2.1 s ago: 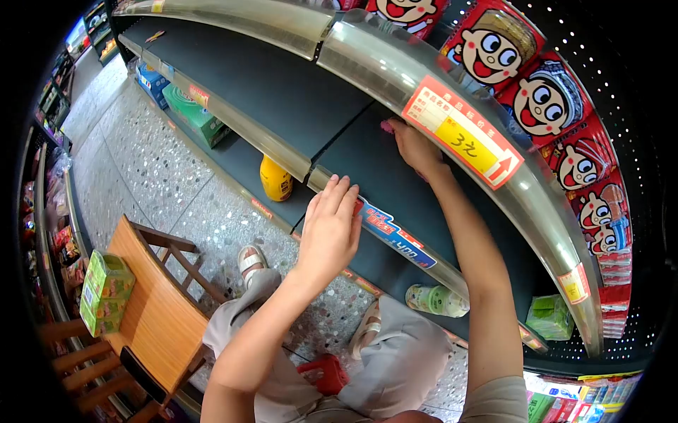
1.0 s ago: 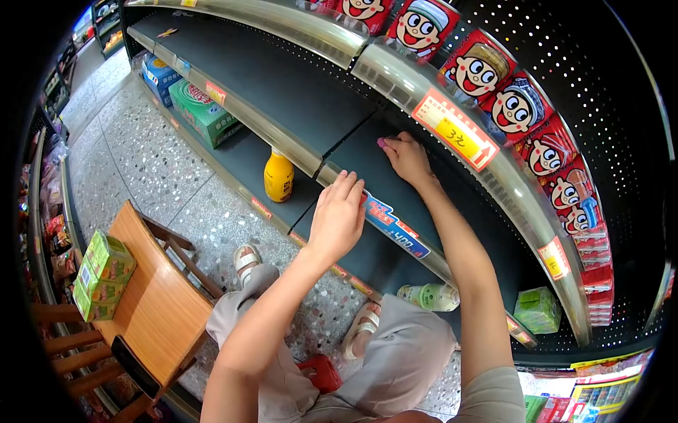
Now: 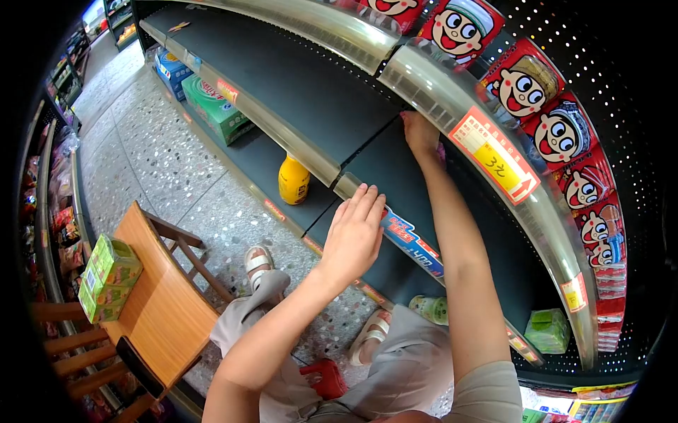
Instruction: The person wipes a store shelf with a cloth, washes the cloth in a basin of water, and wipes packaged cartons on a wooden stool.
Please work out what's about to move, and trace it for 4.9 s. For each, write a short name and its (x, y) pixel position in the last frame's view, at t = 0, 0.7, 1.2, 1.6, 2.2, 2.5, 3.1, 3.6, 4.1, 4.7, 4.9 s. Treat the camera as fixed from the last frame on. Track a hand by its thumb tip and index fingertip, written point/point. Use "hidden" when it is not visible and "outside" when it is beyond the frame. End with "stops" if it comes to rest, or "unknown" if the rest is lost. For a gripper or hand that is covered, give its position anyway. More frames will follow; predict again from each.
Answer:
pink cloth: (441, 151) (395, 126) (408, 130) (445, 151) (424, 122) (421, 124) (416, 127) (408, 147) (427, 199) (509, 248) (521, 273)
right hand: (406, 114)/(408, 112) (397, 126)/(396, 121) (411, 131)/(409, 125) (414, 114)/(415, 115) (423, 115)/(426, 104) (436, 131)/(437, 120) (419, 124)/(417, 119) (403, 153)/(398, 147) (403, 198)/(397, 192) (492, 213)/(499, 203) (513, 240)/(524, 230)

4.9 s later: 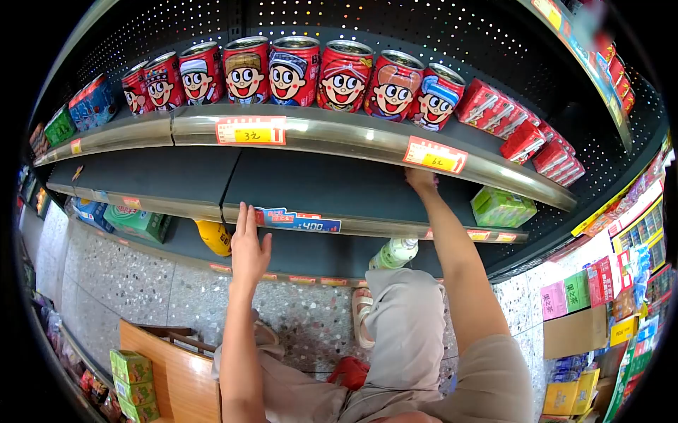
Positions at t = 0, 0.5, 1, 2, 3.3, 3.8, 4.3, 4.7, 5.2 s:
pink cloth: (432, 180) (413, 192) (276, 188) (543, 326) (542, 378) (529, 388) (504, 396) (475, 388) (471, 389)
left hand: (264, 235)/(249, 206) (267, 232)/(250, 206) (285, 249)/(275, 229) (473, 299)/(479, 289) (552, 366)/(548, 371) (538, 388)/(536, 388) (501, 385)/(501, 384) (464, 386)/(469, 384) (465, 391)/(474, 382)
right hand: (402, 161)/(408, 147) (377, 175)/(377, 174) (282, 196)/(274, 189) (568, 311)/(569, 296) (550, 385)/(552, 377) (529, 391)/(530, 388) (501, 406)/(503, 407) (462, 399)/(475, 398) (466, 393)/(473, 399)

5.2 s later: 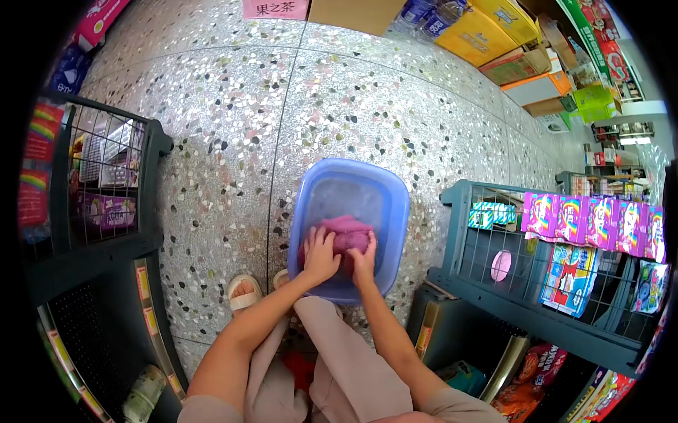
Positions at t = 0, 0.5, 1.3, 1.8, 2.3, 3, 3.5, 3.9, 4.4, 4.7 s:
pink cloth: (342, 237) (337, 235) (338, 219) (346, 227) (349, 219) (337, 226) (360, 239) (355, 217) (351, 211) (350, 236)
left hand: (339, 259)/(331, 231) (343, 212)/(351, 224) (324, 217)/(322, 209) (339, 210)/(343, 214) (339, 214)/(349, 221) (329, 237)/(330, 222) (321, 226)/(319, 222) (338, 207)/(324, 183) (348, 217)/(338, 216) (353, 209)/(361, 218)
right hand: (346, 248)/(368, 229) (338, 241)/(335, 243) (350, 220)/(370, 204) (345, 234)/(346, 225) (341, 209)/(344, 222) (341, 253)/(345, 237) (391, 245)/(390, 238) (378, 209)/(391, 193) (356, 227)/(359, 222) (325, 246)/(333, 252)

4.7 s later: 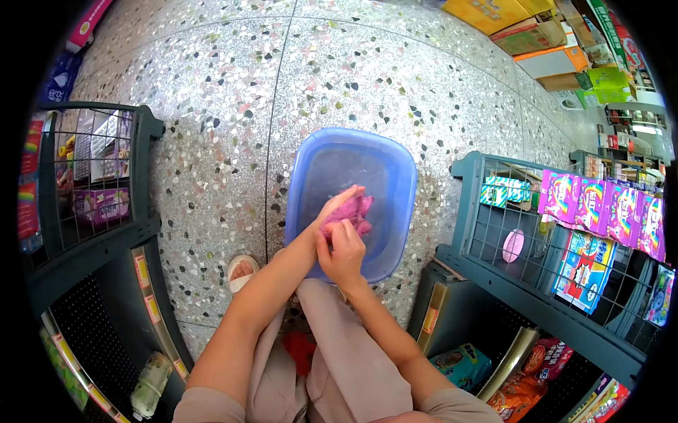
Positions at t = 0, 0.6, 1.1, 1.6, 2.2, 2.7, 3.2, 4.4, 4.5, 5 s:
pink cloth: (350, 214) (340, 209) (350, 201) (361, 219) (359, 238) (362, 233) (367, 230) (383, 225) (396, 229) (300, 325)
left hand: (354, 183)/(363, 192) (332, 194)/(339, 200) (343, 200)/(327, 202) (346, 205)/(354, 201) (366, 220)/(371, 222) (378, 241)/(376, 237) (379, 244)/(373, 240) (398, 246)/(379, 247) (412, 232)/(394, 240) (244, 326)/(276, 284)
right hand: (320, 226)/(329, 232) (352, 183)/(356, 193) (351, 203)/(357, 201) (381, 204)/(377, 202) (365, 205)/(356, 199) (362, 197)/(352, 201) (365, 197)/(357, 204) (405, 193)/(389, 191) (431, 192)/(409, 187) (345, 356)/(326, 304)

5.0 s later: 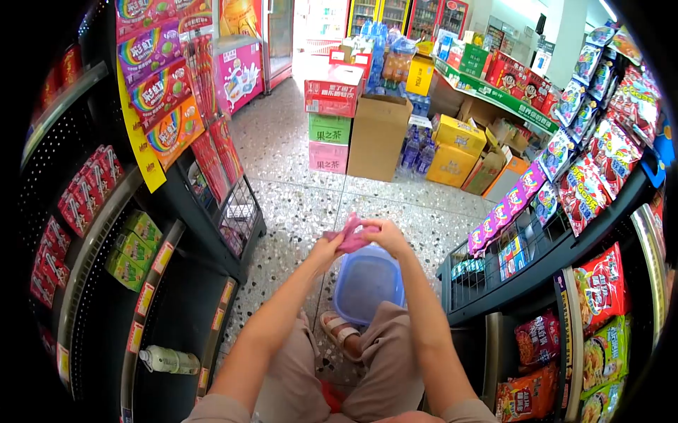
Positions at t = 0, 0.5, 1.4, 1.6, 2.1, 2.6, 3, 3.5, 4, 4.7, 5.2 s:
pink cloth: (353, 235) (350, 226) (339, 252) (337, 249) (304, 250) (240, 321) (200, 359) (151, 407) outside hidden hidden
left hand: (342, 228)/(348, 230) (309, 215)/(325, 210) (333, 228)/(339, 234) (331, 224)/(337, 240) (269, 227)/(271, 249) (195, 275)/(213, 280) (157, 349)/(161, 341) (120, 417)/(123, 414) unknown
right hand: (362, 236)/(359, 226) (400, 217)/(395, 215) (340, 223)/(333, 235) (342, 219)/(334, 231) (337, 228)/(338, 235) (250, 253)/(225, 281) (211, 334)/(201, 334) (136, 376)/(127, 375) (114, 409)/(110, 414) unknown

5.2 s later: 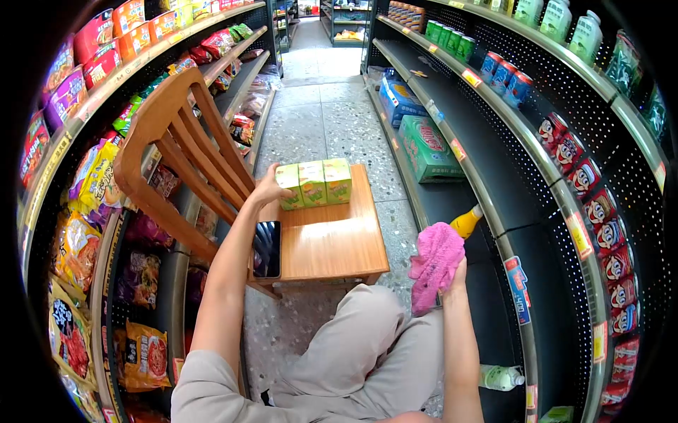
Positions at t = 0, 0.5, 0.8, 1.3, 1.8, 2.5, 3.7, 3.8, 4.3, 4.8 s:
pink cloth: (435, 262) (388, 230) (393, 238) (370, 236) (331, 238) (323, 239) (346, 232) (349, 233) (317, 248) (312, 240)
green drink carton multipack: (314, 183) (324, 200) (334, 215) (334, 217) (336, 219) (337, 219) (340, 226) stops
left hand: (295, 195)/(276, 163) (308, 218)/(284, 194) (320, 240)/(290, 216) (328, 249)/(292, 226) (329, 247)/(293, 227) (327, 245)/(295, 228) (322, 250)/(299, 222) (322, 251)/(299, 222) (319, 248)/(297, 222) (317, 245)/(296, 222)
right hand: (454, 238)/(438, 232) (395, 210)/(384, 204) (411, 215)/(393, 207) (386, 214)/(363, 215) (335, 255)/(325, 246) (329, 257)/(322, 252) (344, 230)/(345, 221) (344, 228)/(347, 217) (316, 261)/(302, 243) (312, 252)/(299, 235)

